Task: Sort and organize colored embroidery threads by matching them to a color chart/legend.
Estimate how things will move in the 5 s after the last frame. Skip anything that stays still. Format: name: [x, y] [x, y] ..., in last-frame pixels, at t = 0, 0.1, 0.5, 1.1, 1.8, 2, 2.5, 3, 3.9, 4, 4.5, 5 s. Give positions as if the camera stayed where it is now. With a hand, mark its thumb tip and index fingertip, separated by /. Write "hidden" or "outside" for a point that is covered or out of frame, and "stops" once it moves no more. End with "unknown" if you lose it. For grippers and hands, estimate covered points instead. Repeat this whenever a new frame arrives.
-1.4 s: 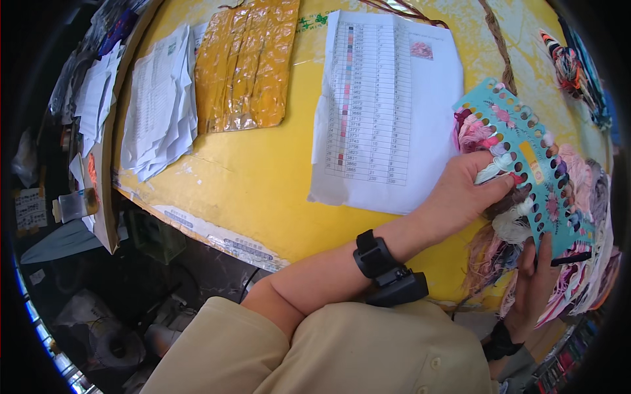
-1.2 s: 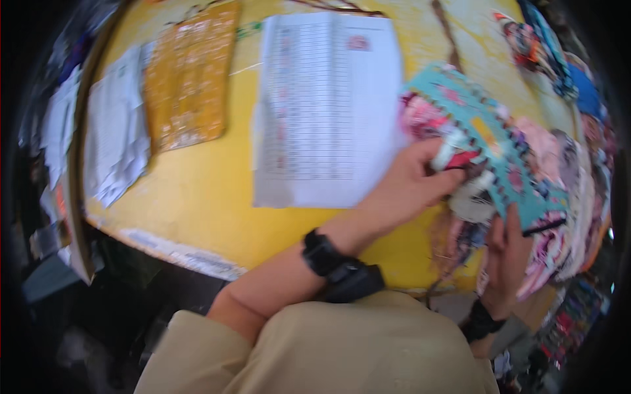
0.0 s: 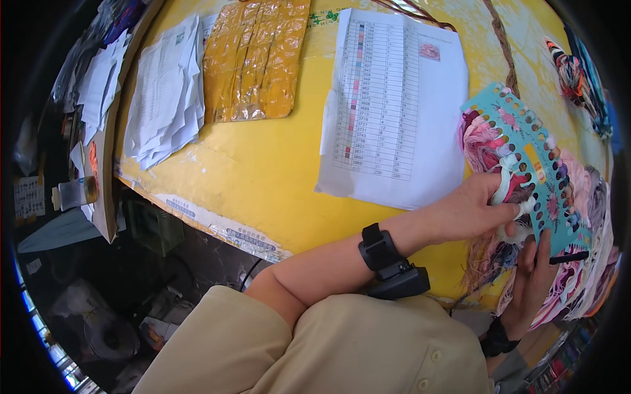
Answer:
teal thread card with yellow label and multicolored threads: [532, 167] [530, 167] [520, 173] [501, 190] [545, 287] [527, 311] [543, 240] [541, 249] [541, 249] [541, 249] [541, 249] [521, 265]
black pen: [569, 258] [568, 258] [595, 253] [531, 132] [537, 129] stops
printed color chart sheet: [394, 110] [394, 110] [394, 110] [394, 110] [394, 110] [394, 110] [394, 110] [404, 140] [367, 147] [366, 153] [372, 182] [460, 180]
left hand: [519, 214]/[526, 211] [519, 209]/[525, 207] [515, 209]/[514, 215] [509, 218]/[487, 240] [518, 309]/[527, 291] [529, 316]/[533, 302] [521, 278]/[519, 271] [369, 219]/[379, 186] [305, 188]/[294, 184] [304, 190]/[289, 181] [304, 206]/[278, 185] [528, 225]/[557, 187]
right hand: [548, 232]/[545, 230] [545, 235]/[542, 230] [584, 233]/[581, 223] [547, 141]/[549, 131] [564, 311]/[574, 296] [555, 350]/[565, 344] [554, 286]/[561, 264] [547, 258]/[544, 251] [578, 273]/[577, 267] [597, 260]/[595, 257] [587, 250]/[586, 251] unknown

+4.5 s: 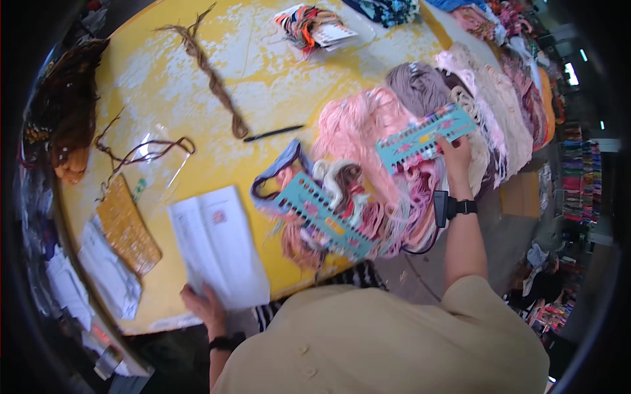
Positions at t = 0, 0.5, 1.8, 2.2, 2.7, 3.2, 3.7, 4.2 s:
teal thread card with yellow label and multicolored threads: [325, 217] [331, 225] hidden [482, 308] [487, 307] [510, 277] [541, 274] [545, 269]
teal thread card with long pink and purple threads: [426, 137] [555, 210] hidden hidden hidden hidden hidden hidden
printed color chart sheet: [219, 251] [211, 249] [231, 241] [187, 181] [510, 240] [563, 246] [585, 248] [599, 246]
left hand: [201, 287]/[184, 286] [310, 204]/[307, 164] [209, 252]/[182, 253] [197, 182]/[192, 190] [491, 236]/[489, 228] [506, 215]/[503, 211] [580, 245]/[581, 243] [596, 253]/[600, 247]
right hand: [441, 136]/[446, 134] [562, 208]/[559, 201] [542, 304]/[542, 292] [499, 315]/[497, 313] [500, 316]/[501, 313] [519, 291]/[518, 290] [548, 281]/[547, 282] [552, 273]/[551, 274]

